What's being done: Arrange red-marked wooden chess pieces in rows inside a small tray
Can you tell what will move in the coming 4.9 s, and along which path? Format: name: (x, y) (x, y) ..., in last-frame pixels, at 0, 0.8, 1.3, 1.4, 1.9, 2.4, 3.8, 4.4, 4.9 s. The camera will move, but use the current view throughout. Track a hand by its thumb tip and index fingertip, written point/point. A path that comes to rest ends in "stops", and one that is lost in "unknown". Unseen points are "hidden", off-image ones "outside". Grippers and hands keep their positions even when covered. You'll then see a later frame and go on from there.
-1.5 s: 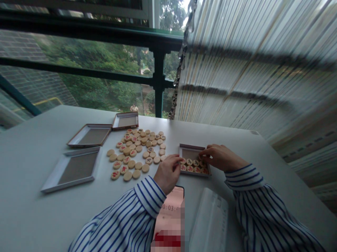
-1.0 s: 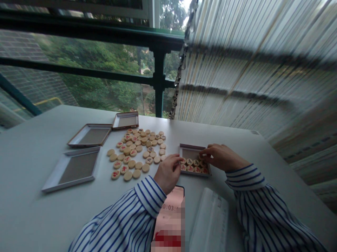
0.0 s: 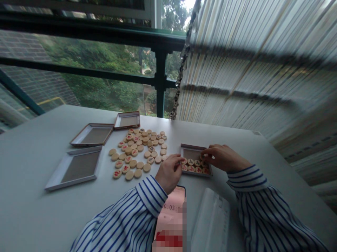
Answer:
left hand: (179, 166)/(186, 160) (183, 162)/(186, 158) (183, 161)/(185, 156) (183, 161)/(185, 156) (171, 163)/(174, 157) (146, 161)/(147, 156) (146, 160)/(147, 156) (133, 158)/(134, 152) (115, 157)/(115, 151)
right hand: (206, 157)/(201, 156) (206, 150)/(202, 149) (205, 149)/(200, 145) (204, 148)/(199, 144) (201, 148)/(196, 145) (205, 144)/(199, 139) (171, 148)/(168, 146) (148, 153)/(146, 153) (149, 156)/(145, 155)

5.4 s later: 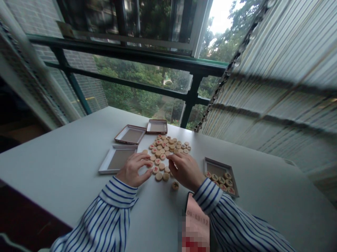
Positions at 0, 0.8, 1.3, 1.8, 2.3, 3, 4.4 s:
round wooden chess piece with red marking: (148, 172) (149, 172) (148, 172) (148, 173) (150, 166) (154, 163) (164, 158)
left hand: (151, 169)/(152, 166) (148, 174)/(151, 167) (149, 175)/(149, 168) (148, 174)/(148, 170) (150, 169)/(151, 164) (155, 166)/(153, 160) (168, 162)/(163, 155)

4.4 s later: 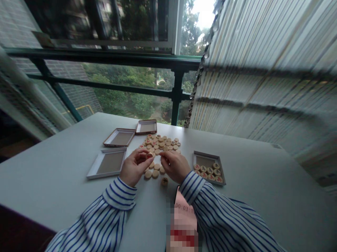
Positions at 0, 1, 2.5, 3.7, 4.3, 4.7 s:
round wooden chess piece with red marking: (150, 155) (172, 151) (188, 164) (204, 159) (210, 158) (212, 157)
left hand: (154, 159)/(150, 153) (177, 153)/(174, 148) (188, 163)/(189, 159) (191, 175)/(196, 172) (190, 176)/(196, 174) (191, 177)/(196, 175)
right hand: (163, 158)/(159, 156) (181, 141)/(177, 140) (196, 168)/(189, 162) (206, 163)/(203, 160) (212, 162)/(209, 159) (213, 160)/(212, 158)

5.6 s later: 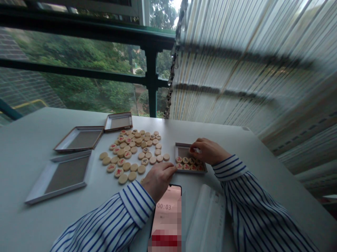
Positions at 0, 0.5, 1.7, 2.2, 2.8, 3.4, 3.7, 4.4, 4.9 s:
left hand: (174, 171)/(178, 169) (174, 171)/(178, 169) (175, 171)/(179, 169) (175, 171)/(179, 170) (174, 171)/(179, 169) (175, 171)/(179, 169) (175, 172)/(179, 169) (176, 173)/(180, 170) (158, 161)/(162, 157)

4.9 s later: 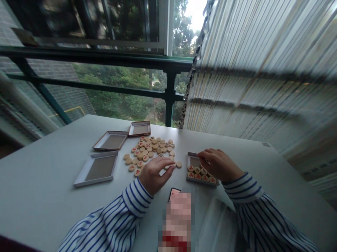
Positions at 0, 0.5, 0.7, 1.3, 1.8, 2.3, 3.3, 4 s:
round wooden chess piece: hidden hidden hidden hidden (141, 148) (139, 146) (145, 151) (151, 157)
left hand: (173, 167)/(176, 164) (140, 150)/(142, 147) (139, 152)/(142, 149) (143, 156)/(146, 154) (140, 150)/(141, 147) (139, 146)/(140, 144) (144, 150)/(146, 148) (135, 153)/(138, 150)
right hand: (202, 159)/(198, 158) (194, 162)/(190, 161) (184, 161)/(180, 160) (154, 159)/(151, 157) (155, 157)/(151, 155) (155, 157)/(151, 154) (147, 155)/(145, 154) (151, 160)/(152, 160)

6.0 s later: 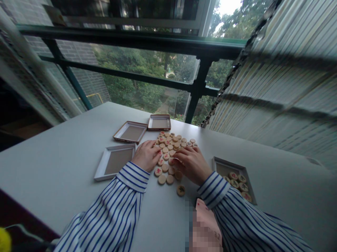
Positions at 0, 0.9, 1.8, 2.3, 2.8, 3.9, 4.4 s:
round wooden chess piece with red marking: (160, 153) (160, 153) (159, 141) (160, 143) (174, 155) (211, 171) (222, 163)
left hand: (160, 154)/(162, 151) (161, 155)/(161, 152) (161, 144)/(160, 140) (161, 146)/(160, 141) (176, 159)/(175, 153) (213, 176)/(214, 169) (225, 168)/(226, 163)

